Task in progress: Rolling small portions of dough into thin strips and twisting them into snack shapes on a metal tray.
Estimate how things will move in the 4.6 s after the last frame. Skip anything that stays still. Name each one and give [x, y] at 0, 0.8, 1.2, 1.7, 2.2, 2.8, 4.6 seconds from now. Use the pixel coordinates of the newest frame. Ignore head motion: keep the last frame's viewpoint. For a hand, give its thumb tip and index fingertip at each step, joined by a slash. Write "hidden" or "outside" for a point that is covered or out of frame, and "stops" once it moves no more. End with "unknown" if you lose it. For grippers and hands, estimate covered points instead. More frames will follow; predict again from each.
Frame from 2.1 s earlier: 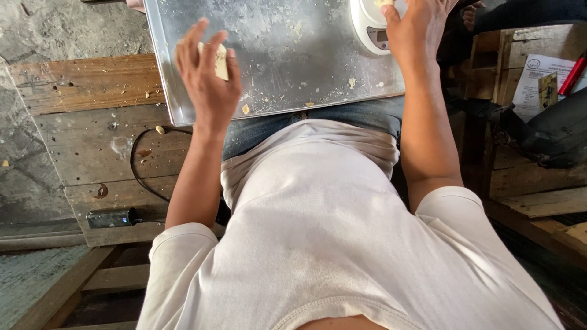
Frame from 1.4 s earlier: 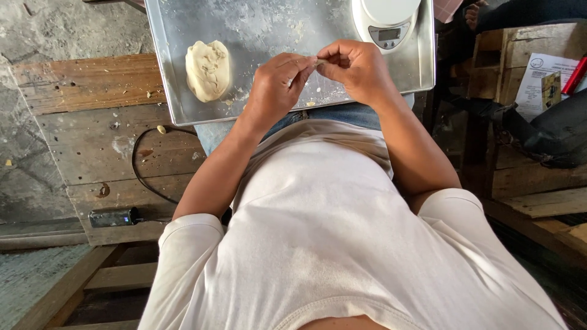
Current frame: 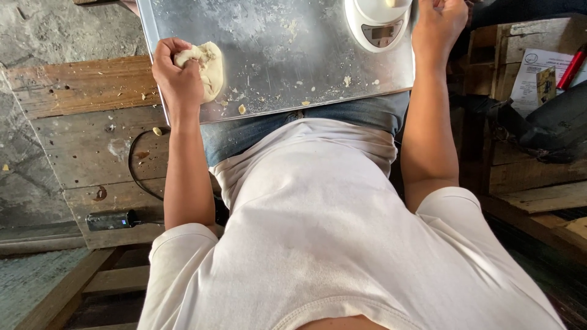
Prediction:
small dough portion: [394, 3] [394, 3] [394, 3] [394, 3] [394, 3] [394, 3] [383, 5]
left hand: [188, 67]/[189, 50] [195, 60]/[199, 47] [203, 56]/[199, 47] [206, 47]/[208, 50] [284, 76]/[282, 73] [232, 68]/[189, 35] [253, 60]/[242, 43]
right hand: outside/[438, 15] outside/[437, 16] outside/[413, 7] [336, 31]/[340, 22] [288, 86]/[286, 85] [303, 39]/[300, 40] [362, 5]/[363, 18]

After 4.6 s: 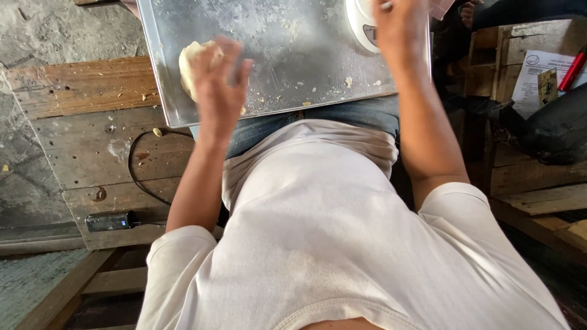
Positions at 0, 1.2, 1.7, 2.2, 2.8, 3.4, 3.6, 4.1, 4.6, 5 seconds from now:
small dough portion: [385, 5] [297, 75] [295, 68] [296, 72] [300, 71] [301, 74] [294, 77] [293, 73] [291, 70] [296, 71]
left hand: [254, 60]/[243, 42] [288, 65]/[303, 54] [288, 69]/[294, 60] [295, 73]/[294, 59] [294, 74]/[298, 59] [303, 78]/[299, 61] [301, 76]/[296, 63] [300, 74]/[293, 62] [296, 69]/[294, 61] [299, 74]/[296, 63]
right hand: [364, 4]/[365, 17] [296, 70]/[289, 78] [297, 68]/[285, 79] [295, 69]/[297, 83] [292, 73]/[290, 83] [291, 72]/[293, 82] [291, 66]/[291, 84] [293, 65]/[291, 78] [288, 67]/[291, 82] [295, 66]/[287, 79]

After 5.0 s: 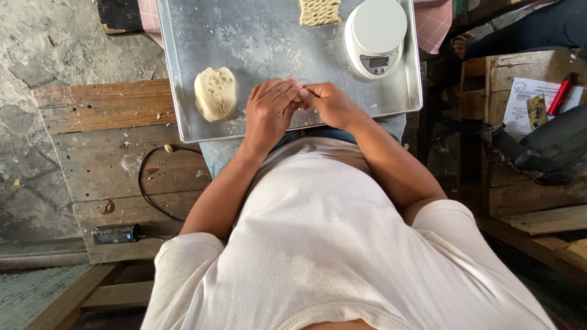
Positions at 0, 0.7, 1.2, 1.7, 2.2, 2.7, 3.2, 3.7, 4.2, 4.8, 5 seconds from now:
right hand: [298, 90]/[291, 101] [296, 89]/[290, 99] [298, 89]/[295, 99] [296, 91]/[295, 100] [295, 92]/[295, 101] [295, 93]/[293, 99] [300, 91]/[291, 97] [298, 92]/[297, 102] [291, 92]/[293, 95] [296, 93]/[300, 97] [294, 88]/[300, 92]

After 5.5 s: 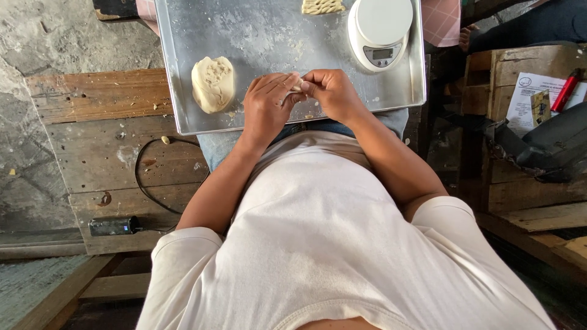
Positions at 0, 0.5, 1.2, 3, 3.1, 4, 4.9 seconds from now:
left hand: [304, 90]/[298, 77] [300, 85]/[297, 82] [303, 87]/[297, 84] [277, 76]/[259, 51] stops

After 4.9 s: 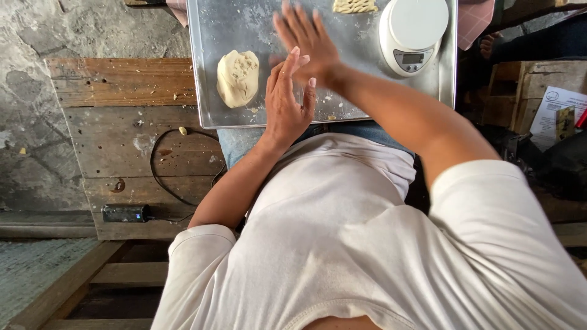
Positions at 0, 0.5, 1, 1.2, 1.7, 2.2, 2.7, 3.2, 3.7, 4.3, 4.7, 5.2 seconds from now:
small dough portion: hidden hidden hidden hidden hidden [305, 50] [308, 52] [315, 62] [314, 57] [317, 57] [318, 65] [315, 64]
left hand: [309, 79]/[295, 52] [310, 78]/[295, 53] [311, 79]/[295, 53] [303, 76]/[287, 53] [306, 78]/[299, 43] [303, 81]/[300, 50] [306, 86]/[301, 53] [306, 98]/[301, 69] [311, 84]/[309, 57] [311, 84]/[307, 55] [308, 96]/[306, 68] [315, 91]/[307, 64]
right hand: [274, 59]/[276, 17] [279, 77]/[274, 37] [280, 83]/[276, 45] [267, 57]/[266, 12] [313, 67]/[304, 35] [315, 86]/[311, 48] [314, 87]/[315, 50] [328, 96]/[328, 64] [320, 86]/[319, 54] [318, 86]/[325, 52] [327, 91]/[332, 61] [319, 91]/[321, 61]

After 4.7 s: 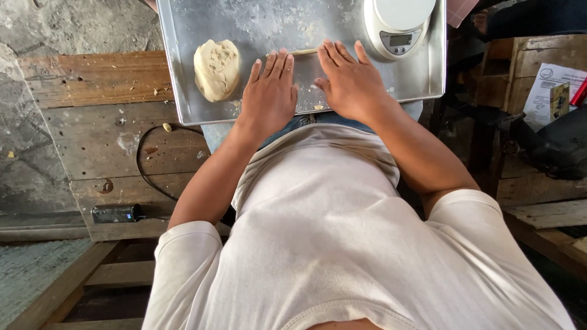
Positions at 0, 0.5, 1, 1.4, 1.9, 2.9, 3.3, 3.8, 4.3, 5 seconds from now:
small dough portion: [304, 51] [300, 50] [303, 49] [305, 51] [307, 47] [309, 55] [310, 58] [313, 57] [314, 61] [315, 65]
left hand: [295, 84]/[291, 54] [301, 79]/[292, 51] [302, 75]/[294, 46] [303, 77]/[293, 47] [302, 73]/[291, 42] [311, 81]/[304, 53] [311, 84]/[301, 56] [312, 81]/[299, 55] [306, 86]/[294, 58] [279, 73]/[280, 77]
right hand: [314, 79]/[318, 46] [305, 79]/[307, 47] [307, 74]/[311, 42] [310, 77]/[317, 44] [313, 72]/[322, 37] [313, 80]/[314, 51] [315, 84]/[320, 53] [318, 81]/[327, 49] [326, 87]/[335, 56] [347, 68]/[347, 67]

